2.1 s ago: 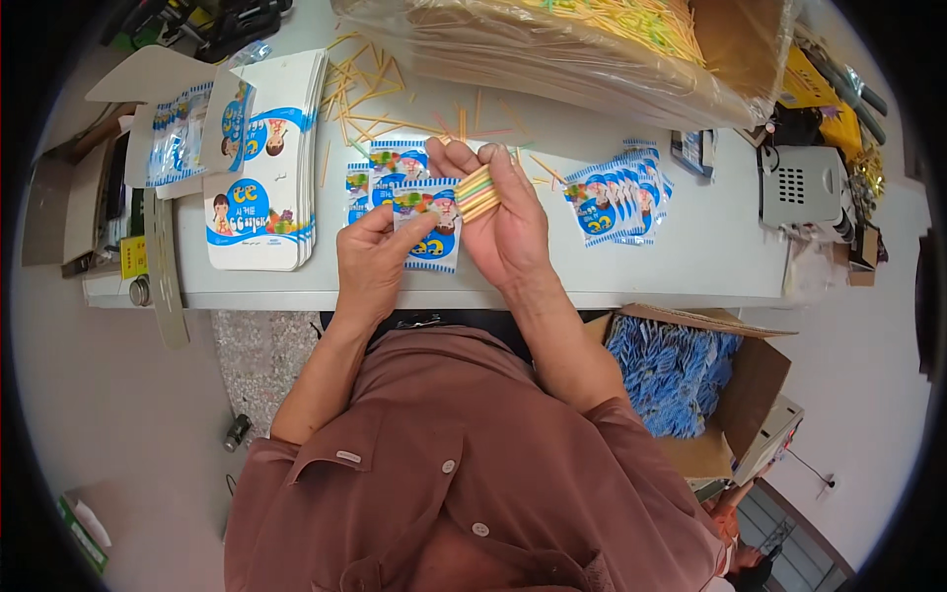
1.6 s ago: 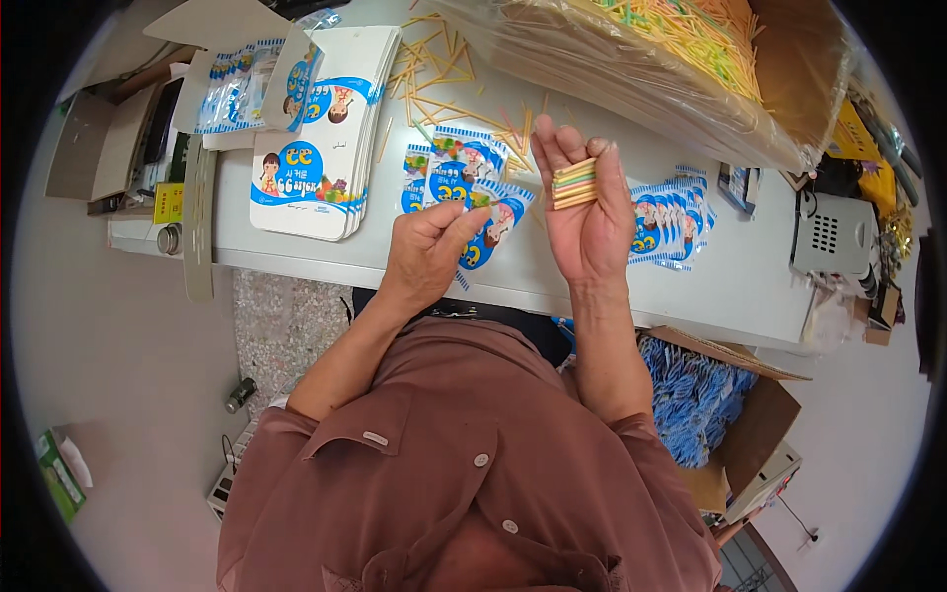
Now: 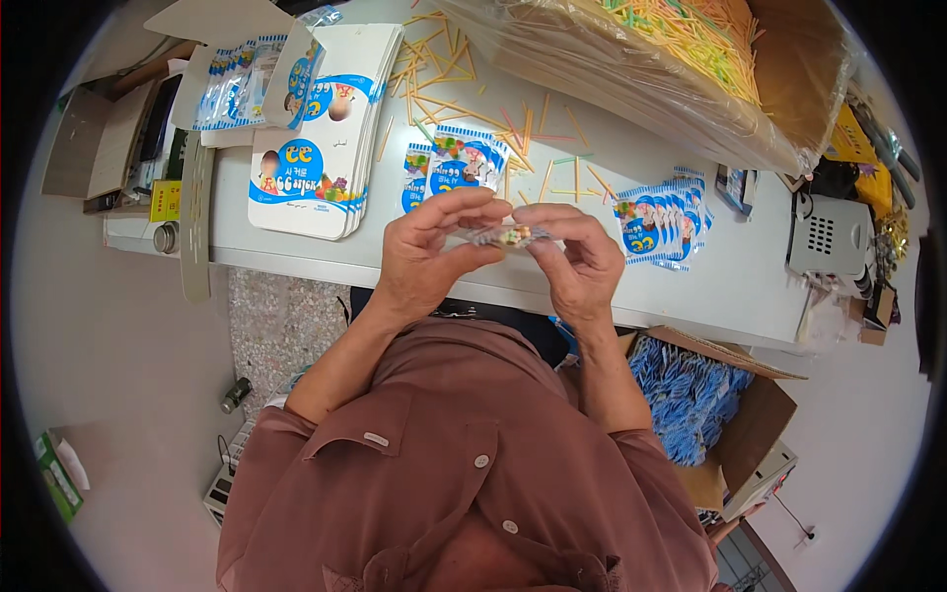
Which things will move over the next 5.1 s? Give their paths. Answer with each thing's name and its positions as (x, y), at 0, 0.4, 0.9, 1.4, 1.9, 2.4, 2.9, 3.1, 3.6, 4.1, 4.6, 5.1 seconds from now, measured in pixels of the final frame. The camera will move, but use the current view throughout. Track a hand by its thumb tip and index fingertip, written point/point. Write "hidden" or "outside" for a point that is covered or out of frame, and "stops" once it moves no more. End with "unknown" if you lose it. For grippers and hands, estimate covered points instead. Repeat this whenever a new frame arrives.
blue and white candy pouch: (503, 237) (628, 246) (630, 233) stops
blue and white candy pouch: (465, 166) (465, 166) (462, 160) (445, 148) (406, 135) (631, 52) (472, 116) (462, 142) (480, 175) (510, 215) (495, 213) (481, 210)
bunch of yellow and green candy sticks: hidden hidden hidden hidden hidden hidden (596, 238) (567, 241) (589, 236) (604, 189) (574, 189) (567, 184)
left hand: (490, 236)/(490, 200) (439, 178)/(407, 165) (435, 175)/(423, 177) (423, 187)/(417, 182) (404, 172)/(400, 180) (566, 60)/(575, 86) (456, 132)/(465, 127) (444, 150)/(450, 141) (473, 173)/(480, 163) (496, 207)/(495, 211) (487, 209)/(491, 207) (477, 205)/(482, 204)
right hand: (513, 248)/(523, 223) (645, 241)/(653, 249) (730, 176)/(732, 173) outside outside (597, 140)/(571, 172) (572, 229)/(570, 217) (556, 234)/(555, 221) (584, 223)/(577, 220) (636, 170)/(614, 159) (605, 164)/(582, 160) (601, 160)/(578, 156)

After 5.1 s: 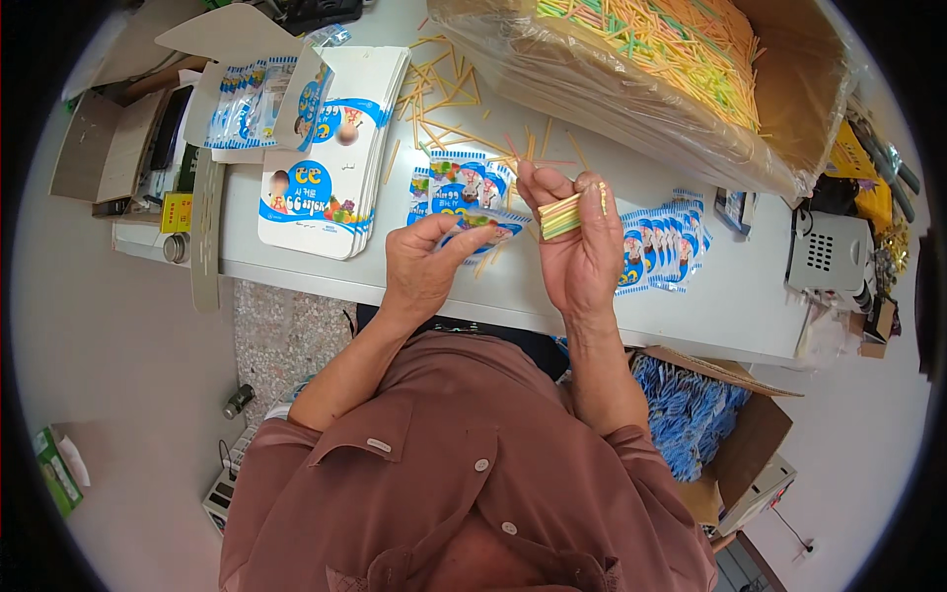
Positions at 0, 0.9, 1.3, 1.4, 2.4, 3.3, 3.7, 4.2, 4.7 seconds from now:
blue and white candy pouch: (484, 237) (509, 253) (501, 247) (497, 245) (613, 265) stops
blue and white candy pouch: (457, 185) (457, 185) (457, 185) (457, 185) (452, 200) (420, 176) (559, 180) (440, 175) (501, 235)
bunch of yellow and green candy sticks: (567, 213) (548, 224) (516, 234) (516, 238) hidden hidden hidden hidden hidden
bunch of pink and yellow candy sticks: hidden hidden hidden hidden hidden hidden hidden (565, 247) (603, 233)
left hand: (481, 231)/(486, 229) (502, 260)/(505, 249) (494, 249)/(492, 225) (490, 250)/(487, 222) (439, 202)/(428, 198) (407, 190)/(403, 188) (523, 176)/(533, 189) (424, 168)/(435, 159) (488, 228)/(491, 231)
right hand: (600, 190)/(578, 186) (574, 197)/(549, 196) (522, 258)/(519, 212) (518, 267)/(527, 227) (710, 179)/(715, 167) outside (539, 218)/(514, 244) (556, 238)/(549, 231) (620, 215)/(601, 209)

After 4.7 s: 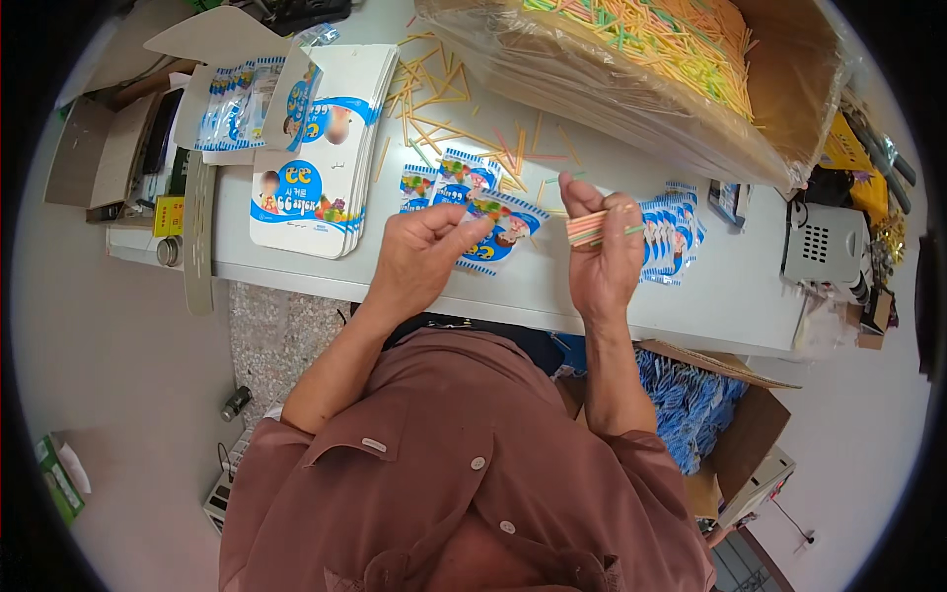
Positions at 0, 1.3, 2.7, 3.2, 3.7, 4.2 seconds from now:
blue and white candy pouch: (493, 231) (478, 250) (489, 248) (499, 263) (482, 260) (553, 270)
bunch of pink and yellow candy sticks: (595, 226) (549, 210) (505, 215) (523, 226) hidden hidden
left hand: (479, 224)/(483, 227) (479, 241)/(485, 241) (489, 244)/(492, 233) (495, 252)/(499, 248) (490, 250)/(495, 240) (463, 225)/(442, 198)
right hand: (612, 208)/(593, 203) (581, 183)/(556, 178) (538, 196)/(482, 187) (573, 189)/(518, 142) (477, 267)/(474, 196) (563, 276)/(562, 271)

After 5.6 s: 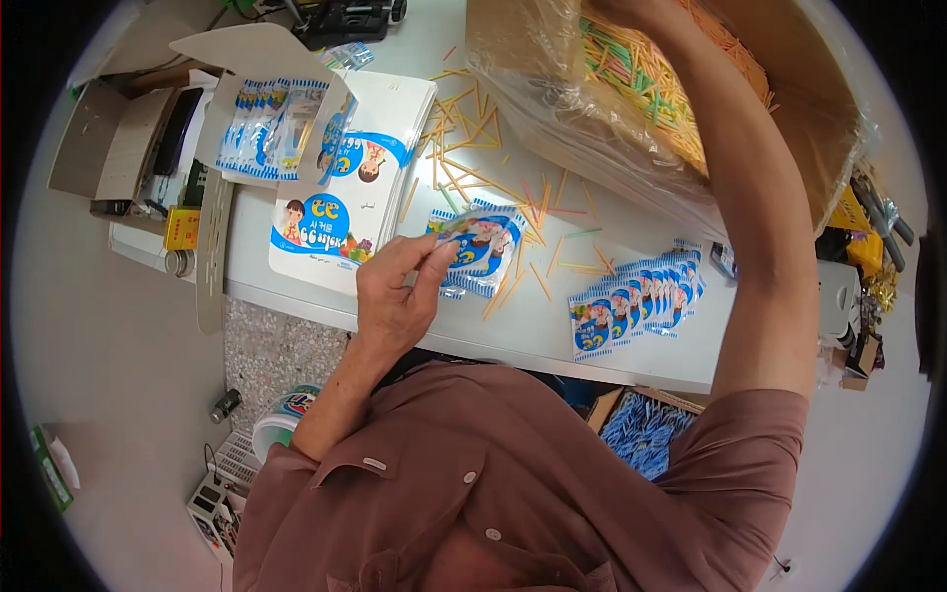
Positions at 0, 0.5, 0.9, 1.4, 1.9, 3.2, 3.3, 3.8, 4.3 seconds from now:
blue and white candy pouch: (471, 234) (562, 209) (503, 218) (455, 231) (495, 264) (506, 308) stops
bunch of orange candy sticks: hidden (547, 320) (543, 293) (572, 233) (589, 243) (583, 256) (579, 258) (550, 270) (521, 272)
left hand: (450, 252)/(444, 241) (520, 204)/(540, 208) (475, 221)/(487, 220) (425, 221)/(442, 212) (472, 244)/(478, 237) (492, 292)/(491, 281) (495, 296)/(495, 287) (499, 298)/(499, 295) (495, 291)/(504, 276)
right hand: outside (551, 284)/(531, 310) (536, 278)/(524, 288) (561, 230)/(553, 222) (596, 225)/(585, 217) (620, 234)/(598, 225) (618, 233)/(595, 225) (579, 246)/(555, 242) (534, 294)/(515, 235)

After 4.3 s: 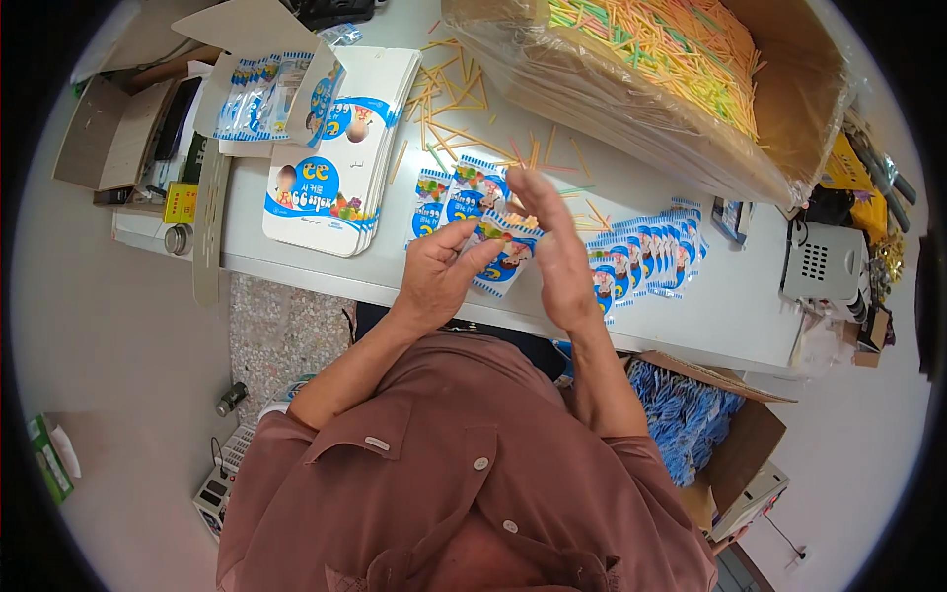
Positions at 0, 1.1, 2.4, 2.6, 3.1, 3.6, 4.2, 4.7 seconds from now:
blue and white candy pouch: (500, 255) (586, 284) stops
blue and white candy pouch: (475, 192) (470, 204) (538, 77) (563, 245) (425, 166) (484, 217) (491, 238) (510, 264)
bunch of green candy sticks: hidden hidden (557, 201) (509, 299) (572, 186) (596, 192) (556, 189) (570, 187)
left hand: (492, 244)/(503, 230) (457, 197)/(438, 203) (496, 78)/(527, 89) (544, 229)/(545, 250) (417, 161)/(427, 155) (474, 209)/(473, 225) (485, 229)/(483, 238) (498, 258)/(496, 260)
right hand: (530, 239)/(513, 184) (655, 222)/(660, 216) (570, 188)/(540, 220) (517, 248)/(485, 277) (563, 185)/(558, 178) (612, 172)/(596, 168) (575, 166)/(552, 165) (594, 164)/(570, 161)

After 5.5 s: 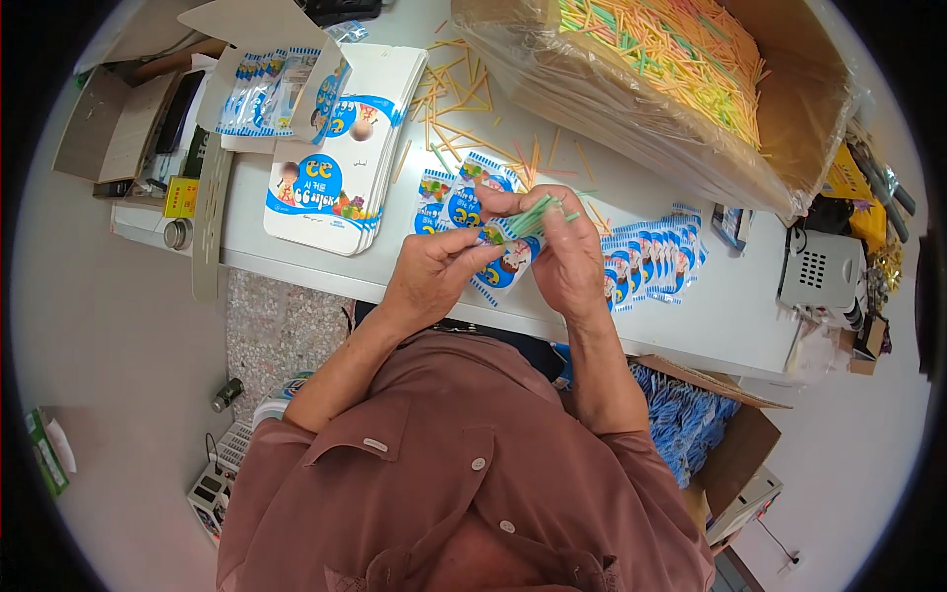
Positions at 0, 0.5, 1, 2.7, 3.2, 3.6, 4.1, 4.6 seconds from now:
blue and white candy pouch: (503, 259) (499, 253) (500, 253) (568, 289) stops
blue and white candy pouch: (481, 186) (481, 186) (481, 186) (472, 198) (465, 179) (412, 138) (561, 254) (450, 186)
bunch of green and orange candy sticks: hidden hidden hidden hidden hidden outside (501, 308) (619, 181)
left hand: (493, 253)/(496, 253) (494, 247)/(488, 255) (494, 247)/(485, 261) (452, 199)/(437, 203) (445, 205)/(437, 202) (399, 161)/(407, 165) (528, 249)/(526, 268) (438, 172)/(452, 168)
right hand: (549, 205)/(521, 201) (563, 186)/(518, 183) (585, 187)/(559, 168) (659, 39)/(661, 28) outside outside (514, 275)/(486, 278) (610, 180)/(610, 172)

